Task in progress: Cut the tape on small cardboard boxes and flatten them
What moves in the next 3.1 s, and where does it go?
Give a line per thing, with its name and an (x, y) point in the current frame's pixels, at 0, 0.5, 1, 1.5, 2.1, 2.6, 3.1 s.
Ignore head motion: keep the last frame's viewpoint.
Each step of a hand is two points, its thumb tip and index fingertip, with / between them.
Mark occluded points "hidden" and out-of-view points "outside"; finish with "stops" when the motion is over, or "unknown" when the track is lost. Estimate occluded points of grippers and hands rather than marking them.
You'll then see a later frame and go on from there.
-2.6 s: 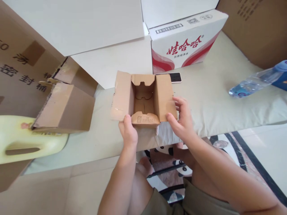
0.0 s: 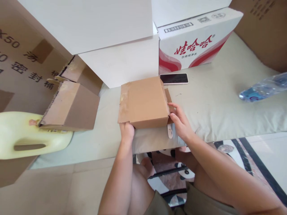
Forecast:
left hand: (130, 116)/(127, 106) (131, 117)/(130, 107) (132, 118)/(132, 111) stops

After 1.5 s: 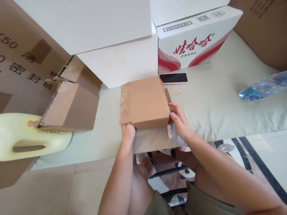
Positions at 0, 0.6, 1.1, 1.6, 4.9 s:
left hand: (132, 119)/(131, 110) (132, 118)/(132, 110) (132, 119)/(131, 109) (134, 119)/(132, 110) (122, 115)/(129, 114)
right hand: (170, 113)/(167, 106) (170, 112)/(167, 106) (170, 113)/(167, 106) (170, 112)/(167, 106) (178, 107)/(174, 110)

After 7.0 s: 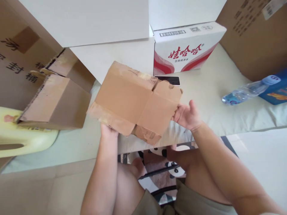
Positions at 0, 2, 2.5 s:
small brown cardboard box: (136, 102) (219, 44) (219, 44)
right hand: (183, 100)/(168, 106) (167, 89)/(168, 76) (169, 89)/(168, 79)

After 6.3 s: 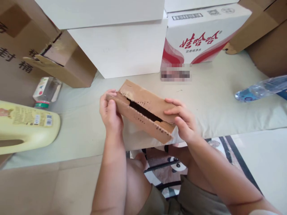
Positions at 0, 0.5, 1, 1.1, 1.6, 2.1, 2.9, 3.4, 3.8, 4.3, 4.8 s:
taped brown cardboard box: (144, 113) (136, 108) (152, 94) (155, 101) (142, 115) (156, 123) (174, 138) (175, 138) (176, 138) (173, 140) (167, 149)
white utility knife: (171, 125) (171, 125) (171, 125) (171, 125) (175, 118) (178, 105) (201, 123) (202, 129) (227, 124) (198, 110) (191, 117)
left hand: (112, 101)/(117, 98) (99, 101)/(104, 94) (139, 110)/(137, 115) (145, 119)/(141, 125) (118, 100)/(114, 93) (133, 103)/(129, 96) (153, 111)/(152, 100) (153, 111)/(152, 100) (150, 108)/(152, 100) (148, 109)/(151, 100) (140, 107)/(147, 112)
right hand: (177, 118)/(165, 116) (174, 105)/(165, 99) (171, 117)/(163, 102) (174, 110)/(165, 103) (171, 106)/(170, 105) (177, 103)/(179, 93) (179, 117)/(178, 114) (177, 117)/(178, 119) (208, 117)/(205, 126) (193, 99)/(187, 101) (183, 106)/(181, 105)

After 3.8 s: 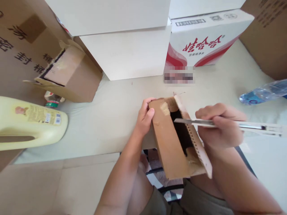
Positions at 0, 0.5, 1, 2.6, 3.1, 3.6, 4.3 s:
taped brown cardboard box: (178, 139) (176, 140) (170, 148) hidden (135, 126) (144, 115) (156, 100)
white utility knife: (229, 125) (201, 112) (194, 117) (166, 106) (166, 106) hidden hidden
left hand: (154, 108)/(155, 102) (152, 109)/(155, 101) (145, 107)/(150, 112) unknown
right hand: (210, 118)/(208, 126) (196, 100)/(190, 102) (186, 107)/(184, 106) (173, 113)/(166, 103) (181, 124)/(160, 108) (165, 138)/(160, 113) (162, 121)/(164, 106)

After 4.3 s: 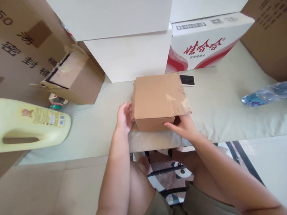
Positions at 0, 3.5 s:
left hand: (126, 102)/(135, 103) (127, 101)/(129, 104)
right hand: (164, 122)/(166, 107) (185, 109)/(178, 115)

